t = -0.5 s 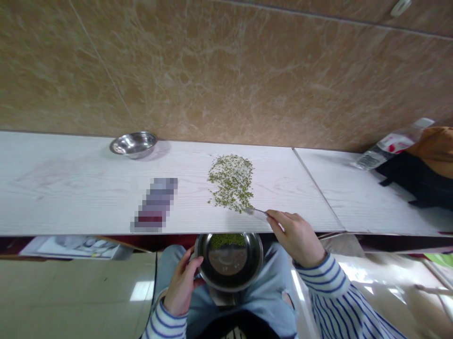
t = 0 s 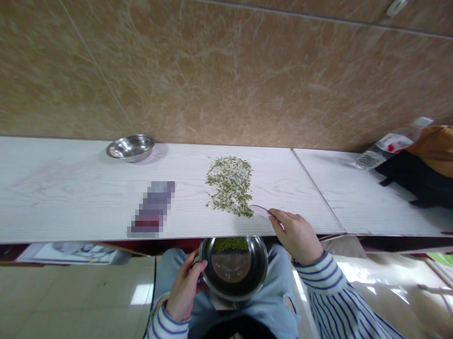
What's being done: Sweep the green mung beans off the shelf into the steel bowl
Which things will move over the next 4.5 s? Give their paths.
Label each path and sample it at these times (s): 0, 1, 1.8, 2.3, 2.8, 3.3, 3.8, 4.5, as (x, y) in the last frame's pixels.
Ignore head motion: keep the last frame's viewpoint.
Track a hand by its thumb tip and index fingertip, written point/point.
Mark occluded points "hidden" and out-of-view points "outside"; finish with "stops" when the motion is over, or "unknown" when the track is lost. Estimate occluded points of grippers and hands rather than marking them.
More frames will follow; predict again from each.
clear plastic scraper: (262, 212) (256, 219) (263, 226) (265, 224) (265, 225) (263, 226) (262, 227) (259, 227)
right hand: (272, 216)/(267, 213) (268, 222)/(263, 220) (275, 227)/(269, 224) (278, 225)/(272, 222) (278, 227)/(272, 224) (276, 228)/(271, 225) (276, 230)/(270, 227) (272, 228)/(265, 225)

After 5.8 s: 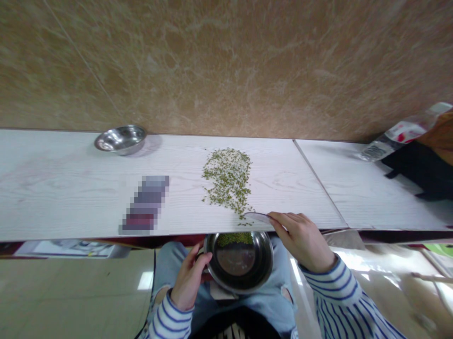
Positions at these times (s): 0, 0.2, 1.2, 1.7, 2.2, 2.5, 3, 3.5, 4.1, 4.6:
clear plastic scraper: (258, 218) (259, 219) (259, 223) (256, 224) (258, 220) (256, 221) (255, 219) (254, 223) (253, 223) (248, 224)
right hand: (273, 220)/(266, 217) (274, 222)/(268, 219) (275, 227)/(268, 224) (272, 228)/(266, 224) (275, 224)/(269, 221) (272, 224)/(266, 221) (270, 223)/(264, 220) (270, 226)/(263, 223) (268, 226)/(261, 222) (262, 226)/(255, 223)

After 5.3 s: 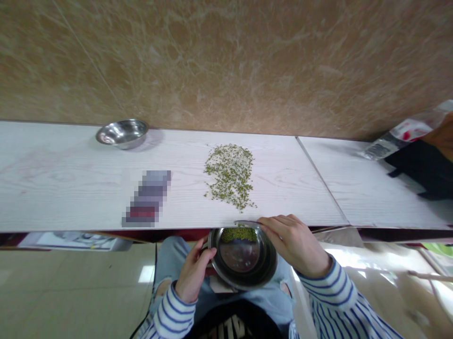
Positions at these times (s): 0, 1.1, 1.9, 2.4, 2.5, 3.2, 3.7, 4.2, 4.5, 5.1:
clear plastic scraper: (248, 225) (255, 214) (255, 218) (257, 213) (259, 210) (257, 206) (257, 206) (255, 209) (255, 208) (250, 215)
right hand: (263, 226)/(256, 223) (270, 218)/(264, 215) (270, 221)/(263, 218) (271, 214)/(264, 212) (272, 213)/(266, 211) (268, 210)/(262, 206) (269, 210)/(263, 206) (267, 211)/(261, 209) (266, 211)/(261, 207) (265, 217)/(258, 215)

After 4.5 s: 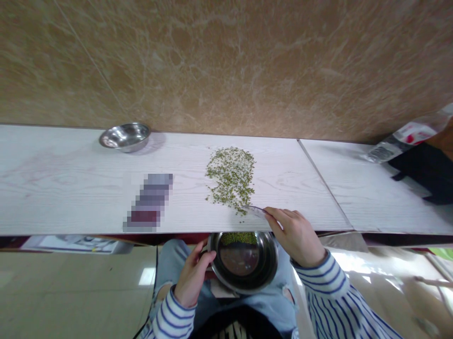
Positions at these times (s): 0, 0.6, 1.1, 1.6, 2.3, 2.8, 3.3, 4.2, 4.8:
clear plastic scraper: (257, 212) (251, 220) (258, 222) (257, 229) (260, 225) (256, 223) (257, 226) (254, 229) (258, 215)
right hand: (268, 215)/(263, 211) (267, 222)/(260, 219) (273, 225)/(266, 222) (274, 231)/(266, 228) (277, 228)/(269, 226) (274, 227)/(267, 224) (274, 229)/(267, 226) (268, 231)/(261, 228) (273, 221)/(266, 217)

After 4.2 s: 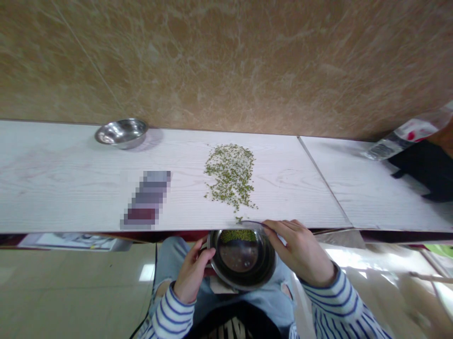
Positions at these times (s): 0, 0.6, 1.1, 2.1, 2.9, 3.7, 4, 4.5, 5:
steel bowl with handle: (242, 257) (241, 257) (238, 258) (230, 255) stops
clear plastic scraper: (253, 227) (258, 213) (257, 206) (237, 192) (229, 210) (233, 220) (232, 224) (233, 217) (232, 219)
left hand: (215, 247)/(213, 237) (214, 246)/(213, 237) (211, 245)/(210, 236) (201, 245)/(201, 235) stops
right hand: (268, 229)/(261, 226) (272, 219)/(266, 215) (269, 212)/(263, 208) (244, 196)/(239, 196) (240, 211)/(235, 212) (245, 224)/(239, 220) (245, 228)/(240, 224) (249, 219)/(243, 216) (245, 219)/(239, 216)

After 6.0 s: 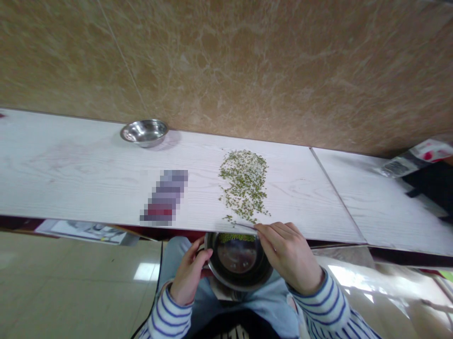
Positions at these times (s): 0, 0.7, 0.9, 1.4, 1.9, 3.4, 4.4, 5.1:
right hand: (261, 233)/(253, 229) (256, 229)/(249, 225) (256, 224)/(249, 222) (257, 226)/(251, 223) (259, 227)/(252, 223) (260, 229)/(252, 225) (257, 225)/(250, 221) (253, 226)/(247, 223)

